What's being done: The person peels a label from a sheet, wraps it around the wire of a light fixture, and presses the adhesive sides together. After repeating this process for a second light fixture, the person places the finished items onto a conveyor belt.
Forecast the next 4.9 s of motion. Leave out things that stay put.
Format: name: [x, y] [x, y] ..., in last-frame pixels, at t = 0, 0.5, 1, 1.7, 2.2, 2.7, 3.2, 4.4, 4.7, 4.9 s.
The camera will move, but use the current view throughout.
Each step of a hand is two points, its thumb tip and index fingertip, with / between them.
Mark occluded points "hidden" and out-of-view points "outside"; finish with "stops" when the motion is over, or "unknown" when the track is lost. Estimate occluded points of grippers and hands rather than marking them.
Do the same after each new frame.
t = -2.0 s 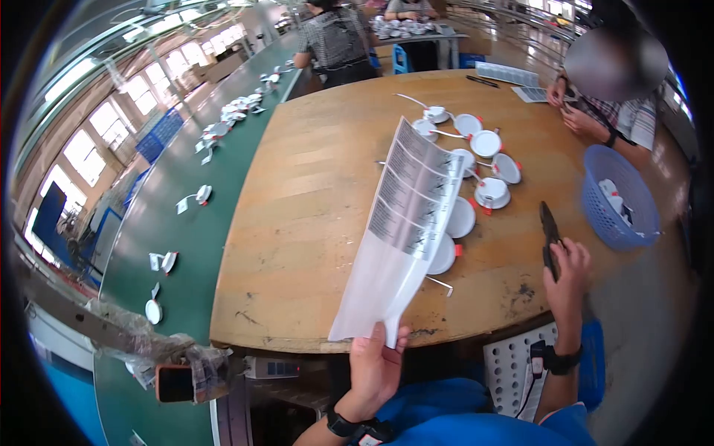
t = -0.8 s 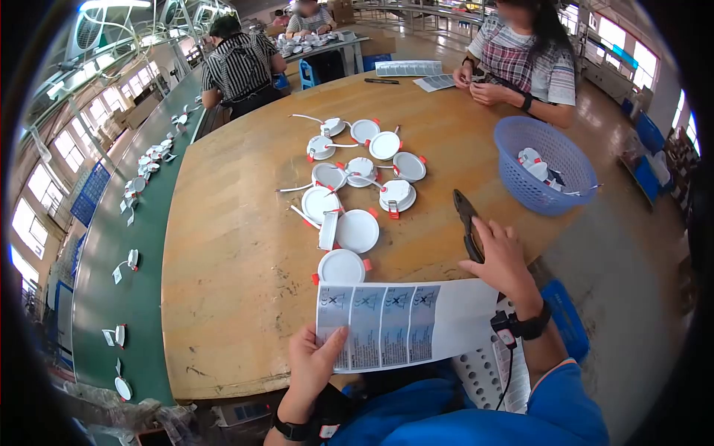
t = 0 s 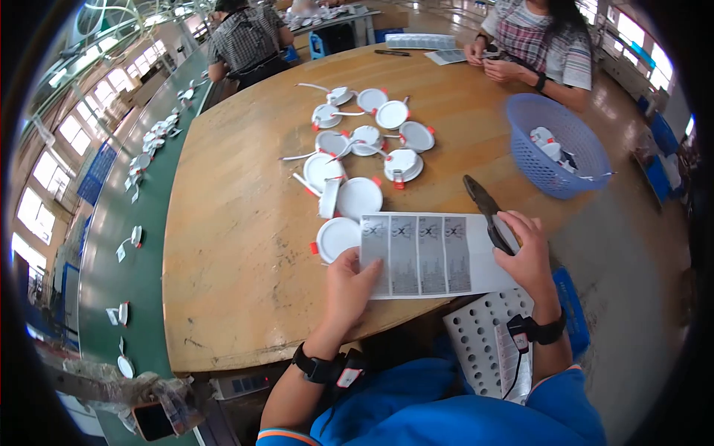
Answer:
white sheet of silver labels: [437, 255] [433, 246] [419, 239] [433, 248] stops
silver printed label: [375, 254] [374, 248] [370, 252] [370, 253] [370, 253] [370, 253] [371, 251] [598, 235] [343, 350] [298, 353]
left hand: [379, 262]/[376, 253] [358, 284]/[365, 276] [348, 289]/[357, 281] [345, 294]/[352, 285] [344, 296]/[353, 293] [358, 296]/[363, 297] [360, 293]/[367, 295] [360, 307]/[360, 312] [315, 386]/[320, 380] [284, 399]/[287, 389]
right hand: [503, 248]/[506, 215] [491, 235]/[491, 212] [415, 276]/[404, 261] [319, 393]/[313, 383] [360, 331]/[358, 323] [387, 293]/[382, 288] [372, 293]/[367, 286] [598, 253]/[595, 242] [351, 371]/[336, 375] [310, 395]/[294, 399]

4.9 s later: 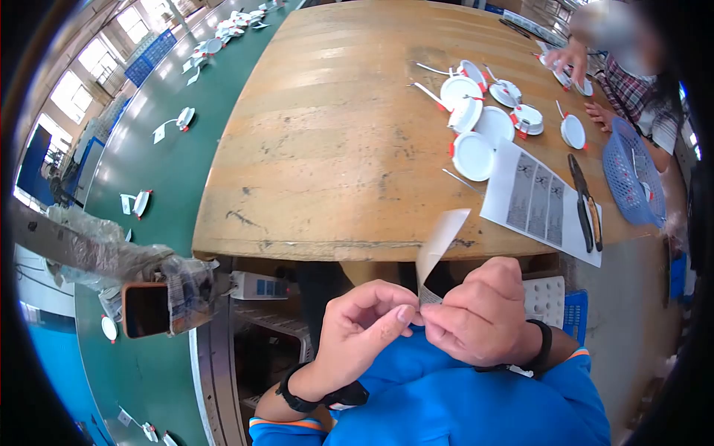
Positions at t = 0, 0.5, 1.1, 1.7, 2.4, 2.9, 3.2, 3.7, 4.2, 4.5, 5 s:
silver printed label: [433, 254] [390, 269] [435, 280] [442, 276] [480, 235] [483, 289] [497, 288] [473, 271] [388, 304] [379, 306] [412, 279]
round white light fixture with red clips and wire: [474, 156] [474, 156] [474, 156] [474, 156] [474, 156] [474, 156] [476, 160] [346, 206] [337, 231] stops
left hand: [410, 313]/[416, 299] [363, 289]/[370, 288] [390, 309]/[390, 308] [413, 306]/[410, 303] [441, 267]/[445, 257] [463, 171]/[445, 135] [473, 162]/[456, 146] [346, 225]/[361, 200] [355, 313]/[368, 278] [344, 312]/[369, 276] [383, 296]/[382, 292]
right hand: [436, 312]/[433, 312] [393, 317]/[394, 309] [471, 268]/[467, 239] [475, 270]/[467, 247] [474, 273]/[479, 261] [508, 300]/[505, 293] [519, 299]/[521, 289] [488, 298]/[491, 291] [427, 316]/[418, 314] [417, 312]/[413, 305] [431, 284]/[434, 246]

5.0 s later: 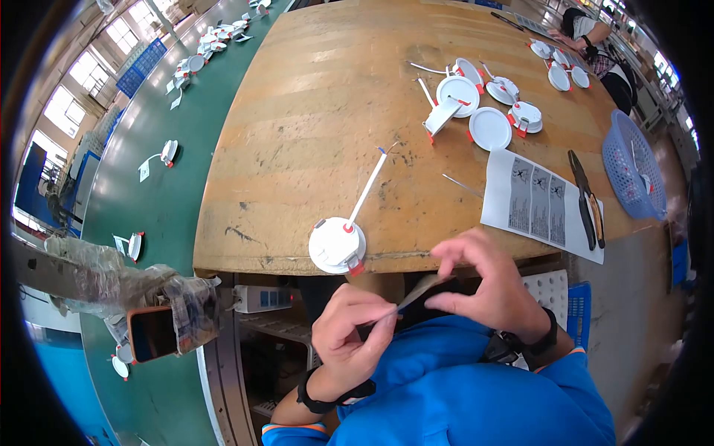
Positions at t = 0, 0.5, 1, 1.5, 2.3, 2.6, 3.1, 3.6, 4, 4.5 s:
silver printed label: [418, 293] [412, 289] [439, 374] [446, 360] [477, 322] [478, 340] [433, 320] stops
round white light fixture with red clips and wire: [337, 245] [337, 245] [337, 245] [412, 348] [421, 368] [421, 353] [430, 357] stops
left hand: [390, 314]/[388, 311] [399, 302]/[392, 287] [345, 213]/[343, 185] [417, 320]/[416, 307] [429, 346]/[434, 335] [422, 324]/[421, 315] [439, 337]/[436, 322] [432, 327]/[435, 319] stops
right hand: [437, 298]/[440, 260] [454, 291]/[456, 274] [471, 363]/[465, 369] [441, 348]/[443, 341] [453, 297]/[455, 294] [460, 320]/[460, 311] [449, 313]/[451, 308] stops

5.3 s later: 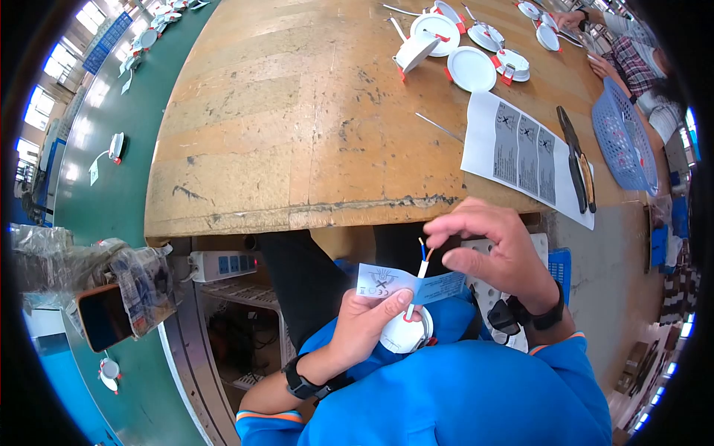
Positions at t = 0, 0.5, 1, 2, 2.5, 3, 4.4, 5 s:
silver printed label: [413, 287] [426, 301] [354, 270] [344, 250] [340, 250] [364, 278] stops
round white light fixture with red clips and wire: [406, 329] [397, 322] [370, 303] [369, 313] [370, 314] [363, 313] [382, 330] [379, 329]
left hand: [404, 292]/[416, 293] [403, 304]/[383, 258] [349, 280]/[342, 253] [334, 277]/[348, 271] [331, 280]/[345, 273] [350, 302]/[328, 254] [384, 300]/[386, 292] [381, 289]/[386, 285]
right hand: [443, 261]/[438, 235] [436, 269]/[434, 262] [412, 327]/[405, 260] [384, 260]/[385, 261] [381, 257]/[383, 259] [407, 283]/[413, 278] [398, 282]/[396, 272] [396, 281]/[397, 281]

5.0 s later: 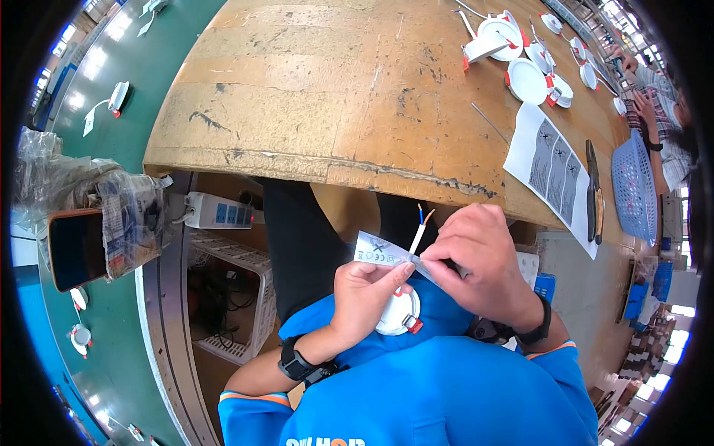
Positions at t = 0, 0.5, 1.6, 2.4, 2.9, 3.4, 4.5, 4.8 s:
silver printed label: [402, 256] [399, 259] [404, 256] [440, 271] [463, 285] [394, 233] [392, 216] [392, 215]
round white light fixture with red clips and wire: [397, 311] [398, 311] [400, 311] [426, 311] [438, 314] [398, 289] stops
left hand: [408, 268]/[412, 266] [410, 267]/[415, 264] [409, 275]/[413, 273] [433, 297]/[434, 285] [428, 283]/[434, 253] [377, 250]/[381, 232] [366, 247]/[381, 238] [365, 247]/[381, 238]
right hand: [435, 261]/[439, 261] [436, 270]/[440, 268] [441, 250]/[445, 250] [476, 271]/[475, 260] [476, 231]/[471, 215] [434, 300]/[439, 269] [438, 229]/[436, 233] [440, 229]/[439, 231]

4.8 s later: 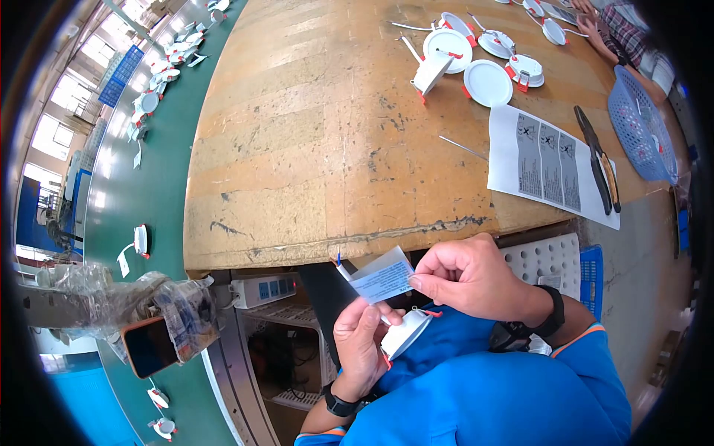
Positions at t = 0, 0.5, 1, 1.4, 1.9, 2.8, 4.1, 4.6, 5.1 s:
silver printed label: [382, 278] [380, 279] [379, 282] [379, 283] [381, 285] [381, 288] [394, 284] [399, 275] [410, 291]
round white light fixture with red clips and wire: [406, 333] [405, 333] [404, 333] [404, 334] [405, 336] [406, 339] [414, 341] [386, 314] [390, 322]
left hand: [369, 307]/[383, 294] [367, 308]/[381, 294] [367, 312]/[381, 298] [368, 314]/[380, 299] [369, 318]/[383, 306] [370, 321]/[384, 311] [381, 318]/[395, 315] [388, 317]/[380, 315] [416, 318]/[382, 300]

